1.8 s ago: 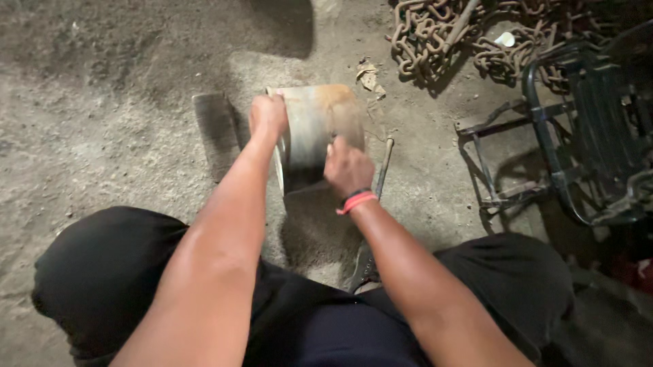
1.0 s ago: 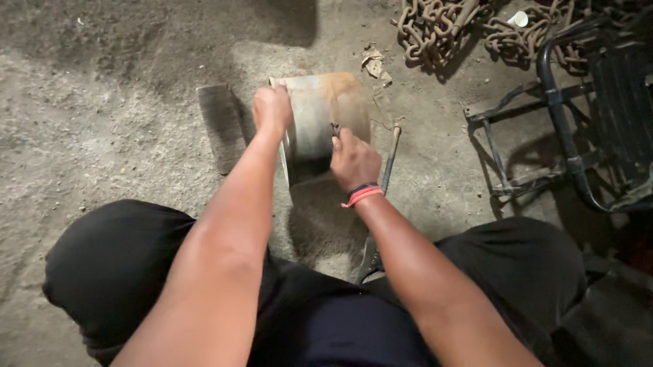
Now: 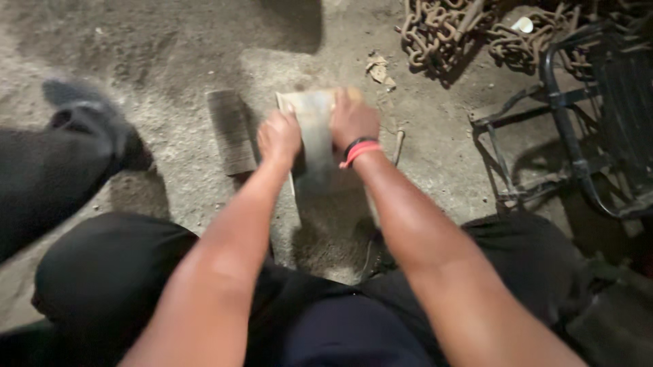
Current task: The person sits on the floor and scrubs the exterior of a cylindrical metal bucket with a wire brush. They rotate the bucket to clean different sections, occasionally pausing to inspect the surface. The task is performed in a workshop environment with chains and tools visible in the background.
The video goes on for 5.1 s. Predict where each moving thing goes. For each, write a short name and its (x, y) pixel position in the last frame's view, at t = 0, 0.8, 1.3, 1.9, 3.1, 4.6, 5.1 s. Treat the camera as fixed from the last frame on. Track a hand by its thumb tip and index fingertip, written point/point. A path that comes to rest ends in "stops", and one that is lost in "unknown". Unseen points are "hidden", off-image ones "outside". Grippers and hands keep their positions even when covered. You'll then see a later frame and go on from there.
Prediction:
rusty cylindrical metal bucket: (328, 141) (322, 139) (314, 129) (325, 151) (329, 139) (335, 144) (323, 139)
left hand: (291, 108)/(285, 123) (284, 101)/(278, 116) (274, 83)/(270, 98) (312, 128)/(306, 126) (334, 116)/(324, 102) (332, 115)/(324, 106) (311, 95)/(308, 96)
right hand: (334, 107)/(340, 97) (330, 115)/(334, 105) (323, 113)/(330, 98) (336, 114)/(340, 105) (343, 106)/(354, 103) (349, 133)/(360, 127) (330, 152)/(340, 127)

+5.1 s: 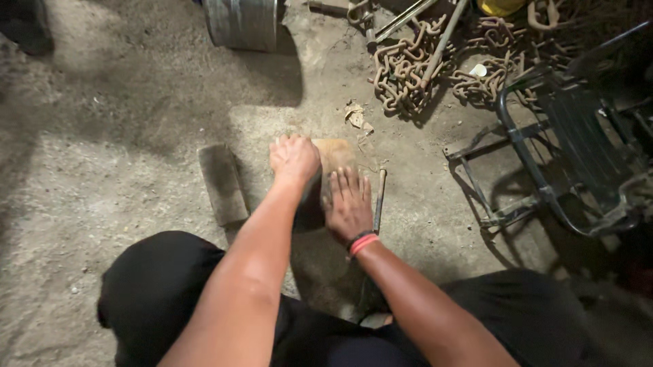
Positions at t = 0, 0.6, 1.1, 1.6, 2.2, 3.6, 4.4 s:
left hand: (307, 147)/(305, 147) (318, 152)/(315, 150) (310, 149)/(307, 149) (314, 134)/(311, 136) (318, 157)/(311, 157) (315, 142)/(315, 139) (311, 149)/(312, 145)
right hand: (326, 198)/(335, 174) (337, 150)/(336, 142) (323, 159)/(328, 149) (330, 190)/(339, 164) (328, 151)/(333, 150) (333, 191)/(339, 166) (333, 201)/(337, 178)

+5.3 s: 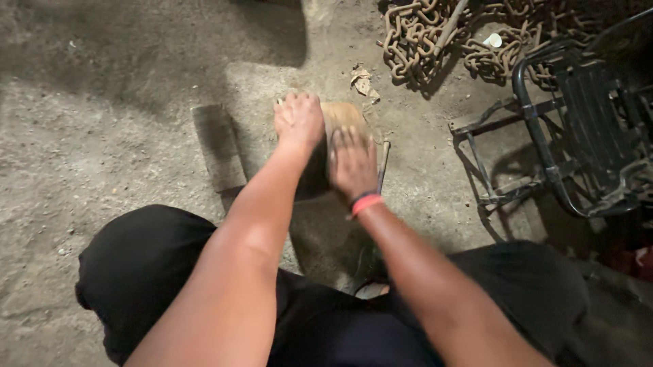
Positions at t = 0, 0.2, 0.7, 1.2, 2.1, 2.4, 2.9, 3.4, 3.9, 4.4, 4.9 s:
rusty cylindrical metal bucket: (324, 151) (333, 159) (325, 146) (337, 160) (333, 157) (333, 147) (329, 159) (330, 149) (328, 160) (325, 145) (334, 156)
small dark scrubbing brush: hidden hidden hidden hidden hidden (359, 146) (352, 120) (352, 164) (349, 165) (345, 167) hidden
left hand: (311, 111)/(311, 108) (322, 121)/(321, 121) (311, 104)/(312, 102) (328, 125)/(327, 124) (324, 128)/(323, 126) (321, 103)/(321, 101) (322, 129)/(322, 125) (318, 107)/(318, 101) (322, 132)/(320, 128) (314, 100)/(314, 94) (328, 129)/(326, 124)
right hand: (333, 152)/(338, 130) (342, 121)/(345, 120) (338, 176)/(345, 151) (342, 119)/(346, 119) (347, 116)/(350, 114) (352, 154)/(365, 131) (344, 119)/(353, 115) (343, 172)/(358, 146) (335, 118)/(341, 120) (338, 181)/(350, 153) (339, 116)/(344, 114)

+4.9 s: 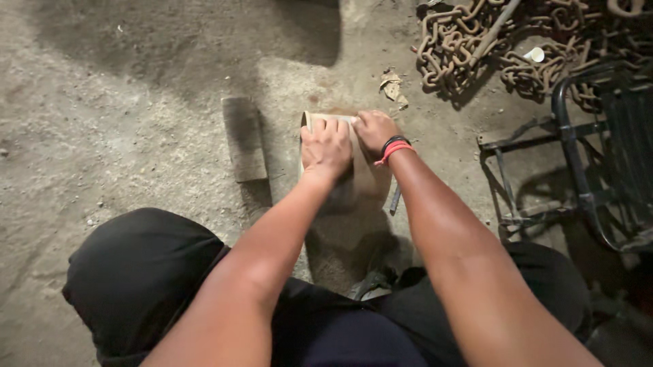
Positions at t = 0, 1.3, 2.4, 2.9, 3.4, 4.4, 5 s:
rusty cylindrical metal bucket: (347, 162) (343, 151) (333, 146) (343, 161) (331, 153) (333, 147) (331, 147)
small dark scrubbing brush: hidden (365, 162) (358, 170) (368, 124) (352, 148) (354, 135) (356, 137)
left hand: (343, 134)/(341, 129) (332, 102)/(331, 97) (325, 101)/(324, 97) (340, 136)/(340, 130) (326, 116)/(324, 107) (329, 125)/(322, 118) (329, 123)/(318, 103)
right hand: (354, 121)/(359, 119) (355, 173)/(374, 145) (350, 182)/(372, 155) (363, 127)/(374, 115) (343, 159)/(360, 136) (344, 144)/(361, 123) (348, 147)/(363, 125)

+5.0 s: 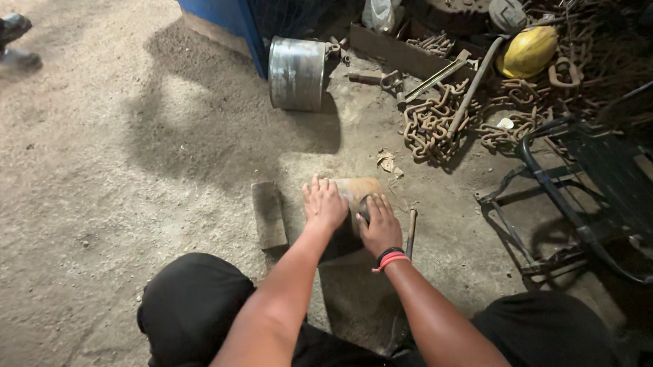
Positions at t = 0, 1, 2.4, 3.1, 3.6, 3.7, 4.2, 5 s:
rusty cylindrical metal bucket: (346, 219) (350, 221) (351, 225) (359, 230) (344, 223) (348, 223) (354, 226) (361, 227)
left hand: (342, 199)/(332, 185) (325, 188)/(318, 196) (325, 193)/(325, 202) (329, 196)/(334, 208) (310, 184)/(315, 194) (314, 186)/(318, 196) (318, 189)/(325, 201) (325, 191)/(331, 202)
right hand: (360, 216)/(371, 197) (351, 202)/(360, 191) (341, 197)/(347, 193) (338, 195)/(342, 194) (321, 240)/(322, 219) (322, 223)/(323, 205) (326, 219)/(323, 202) (330, 206)/(328, 192)

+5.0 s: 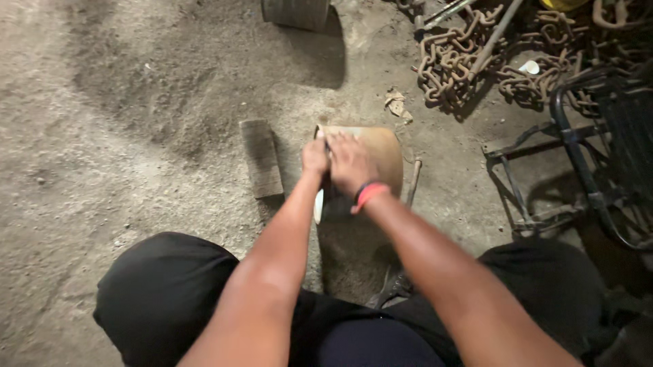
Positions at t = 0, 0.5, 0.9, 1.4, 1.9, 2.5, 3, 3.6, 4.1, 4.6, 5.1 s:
rusty cylindrical metal bucket: (359, 173) (354, 176) (356, 174) (359, 177) (355, 173) (356, 178) (356, 174) (341, 167) (364, 177) (337, 167) (364, 177)
left hand: (321, 132)/(327, 144) (312, 134)/(320, 145) (314, 132)/(320, 142) (318, 141)/(330, 148) (313, 128)/(323, 140) (318, 140)/(323, 154) (319, 130)/(318, 143) (303, 119)/(300, 133) (332, 141)/(332, 152) (300, 119)/(296, 130) (332, 143)/(327, 151)
right hand: (333, 155)/(330, 138) (326, 149)/(321, 133) (329, 162)/(324, 144) (331, 148)/(324, 136) (332, 208)/(326, 185) (327, 145)/(322, 135) (333, 173)/(335, 152) (328, 193)/(330, 167) (341, 142)/(343, 140) (329, 197)/(333, 170) (345, 139)/(350, 139)

